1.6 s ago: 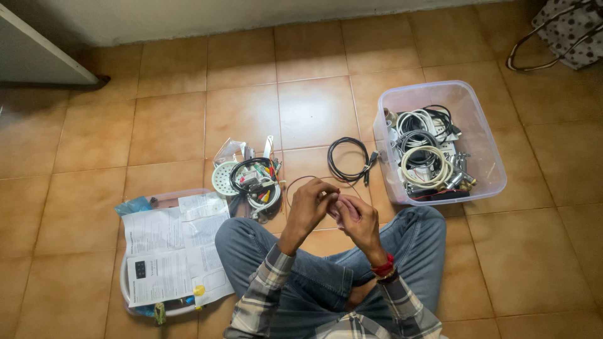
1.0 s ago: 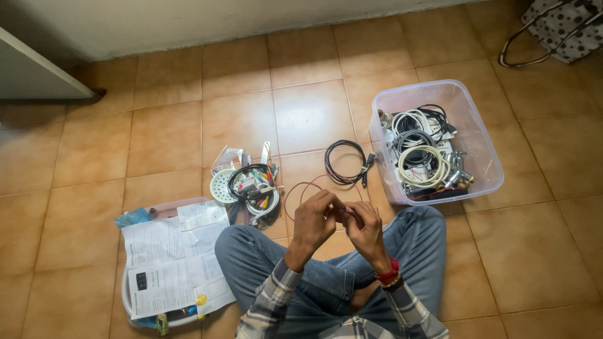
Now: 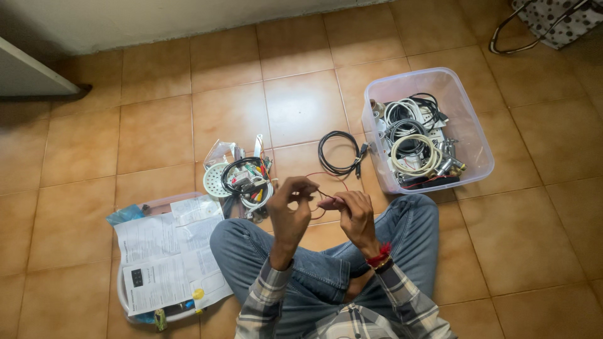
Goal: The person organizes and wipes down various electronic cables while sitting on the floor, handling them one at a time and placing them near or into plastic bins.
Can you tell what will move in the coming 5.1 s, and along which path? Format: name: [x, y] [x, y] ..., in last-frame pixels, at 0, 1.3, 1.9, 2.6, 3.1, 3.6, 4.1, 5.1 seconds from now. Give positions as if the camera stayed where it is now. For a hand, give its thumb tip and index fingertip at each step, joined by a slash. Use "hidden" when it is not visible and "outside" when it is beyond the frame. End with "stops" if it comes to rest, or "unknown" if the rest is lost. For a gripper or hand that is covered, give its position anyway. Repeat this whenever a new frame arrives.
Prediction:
thin red wire: [320, 191] [306, 190] [308, 191] [318, 188] [297, 183] [293, 176] [222, 161] [290, 204]
pink cloth: [330, 203] [328, 201] [338, 199] [343, 199] [349, 201] [342, 208] [336, 220] [346, 217]
left hand: [307, 190]/[310, 182] [318, 195]/[318, 192] [330, 198]/[332, 193] [334, 194]/[334, 194] [269, 173]/[276, 179] [281, 173]/[291, 178] [227, 171]/[240, 177] [270, 171]/[281, 173]
right hand: [342, 201]/[336, 195] [338, 201]/[335, 195] [340, 199]/[339, 194] [345, 197]/[344, 192] [357, 198]/[354, 197] [350, 209]/[347, 204] [337, 219]/[340, 211] [315, 194]/[312, 203]

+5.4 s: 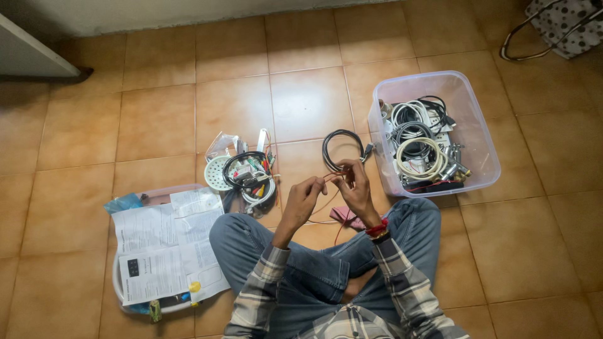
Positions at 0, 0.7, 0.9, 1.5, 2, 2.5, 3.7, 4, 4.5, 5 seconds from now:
thin red wire: [327, 179] [316, 173] [319, 167] [346, 165] [343, 160] [347, 167] [349, 147] [360, 135] [362, 137] [348, 154]
left hand: [320, 179]/[322, 192] [289, 167]/[298, 181] [291, 171]/[301, 184] [326, 172]/[323, 164] [312, 185]/[311, 182] [248, 176]/[243, 173] [344, 128]/[341, 128] [359, 122]/[358, 119] [357, 134]/[354, 119] [294, 159]/[292, 159]
right hand: [334, 176]/[339, 167] [332, 192]/[325, 198] [348, 173]/[343, 176] [370, 143]/[367, 140] [344, 200]/[351, 181] [363, 175]/[363, 180] [360, 151]/[363, 149] [370, 150]/[374, 148] [371, 153]/[375, 142] [345, 200]/[347, 188]

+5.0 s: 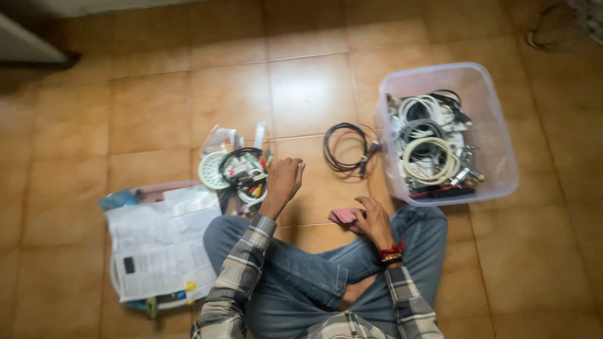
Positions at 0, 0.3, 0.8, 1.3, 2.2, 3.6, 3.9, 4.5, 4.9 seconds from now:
pink cloth: [344, 218] [351, 219] [349, 223] [353, 228] [329, 259] stops
black RCA cable coil with cream tie: [243, 167] [243, 167] [251, 167] [238, 177] [309, 238] [328, 231] [329, 227] stops
left hand: [303, 165]/[300, 163] [258, 189]/[253, 177] [247, 175]/[250, 170] [231, 183]/[231, 179] [294, 248]/[301, 243] [325, 245]/[322, 240] [330, 247]/[329, 240] stops
right hand: [355, 210]/[358, 197] [354, 226]/[349, 214] [343, 217]/[342, 204] [351, 223]/[350, 207] [341, 264]/[337, 249] [336, 259]/[335, 242] [335, 246]/[338, 241] stops

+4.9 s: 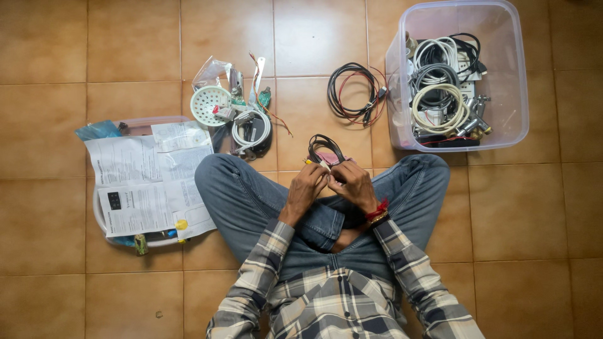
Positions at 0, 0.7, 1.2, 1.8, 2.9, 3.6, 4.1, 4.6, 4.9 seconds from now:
black RCA cable coil with cream tie: [325, 155] [326, 157] [326, 156] [332, 175] [352, 157] [350, 160] [354, 159] [366, 158] [355, 165]
left hand: [328, 178]/[325, 172] [330, 177]/[324, 173] [322, 170]/[321, 164] [323, 175]/[323, 169] [333, 178]/[329, 166] [336, 174]/[338, 164] [331, 182]/[340, 164] [331, 169]/[333, 164] [341, 171]/[336, 157]
right hand: [331, 176]/[334, 172] [333, 178]/[337, 173] [337, 174]/[339, 168] [328, 180]/[329, 170] [345, 181]/[346, 167] [350, 180]/[353, 165] stops

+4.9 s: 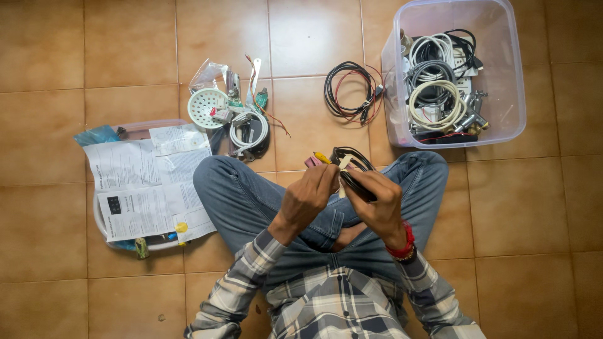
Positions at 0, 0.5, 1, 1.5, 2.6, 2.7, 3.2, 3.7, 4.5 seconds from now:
black RCA cable coil with cream tie: [351, 171] [349, 173] [358, 170] [350, 177] [355, 172] [350, 177] [354, 178] [364, 169] [351, 185]
left hand: [337, 178]/[332, 163] [332, 181]/[331, 171] [327, 181]/[328, 176] [337, 180]/[332, 169] [341, 186]/[337, 169] [342, 193]/[339, 176] [342, 190]/[342, 179] stops
right hand: [345, 183]/[350, 169] [348, 185]/[351, 170] [345, 185]/[349, 170] [343, 188]/[347, 172] [349, 186]/[352, 170] [350, 190]/[352, 175] stops

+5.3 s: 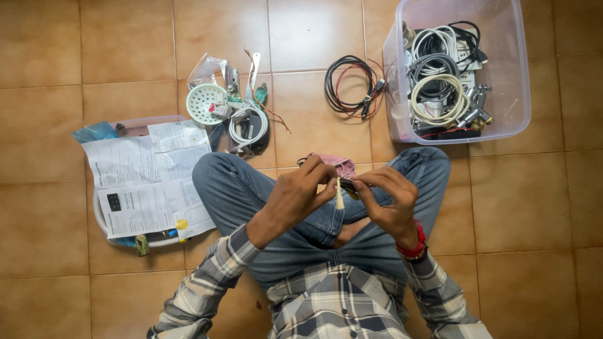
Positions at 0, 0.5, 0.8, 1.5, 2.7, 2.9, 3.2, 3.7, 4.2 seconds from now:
black RCA cable coil with cream tie: [342, 184] [328, 167] [335, 174] [339, 183] [342, 180] [342, 180] [341, 187] [337, 190] [339, 182]
right hand: [355, 180]/[357, 174] [345, 189]/[347, 177] [346, 190]/[346, 178] [349, 183]/[352, 176] [358, 175]/[356, 174] [359, 174]/[357, 175] [361, 175]/[363, 171] [346, 188]/[351, 180] [347, 183]/[353, 181]

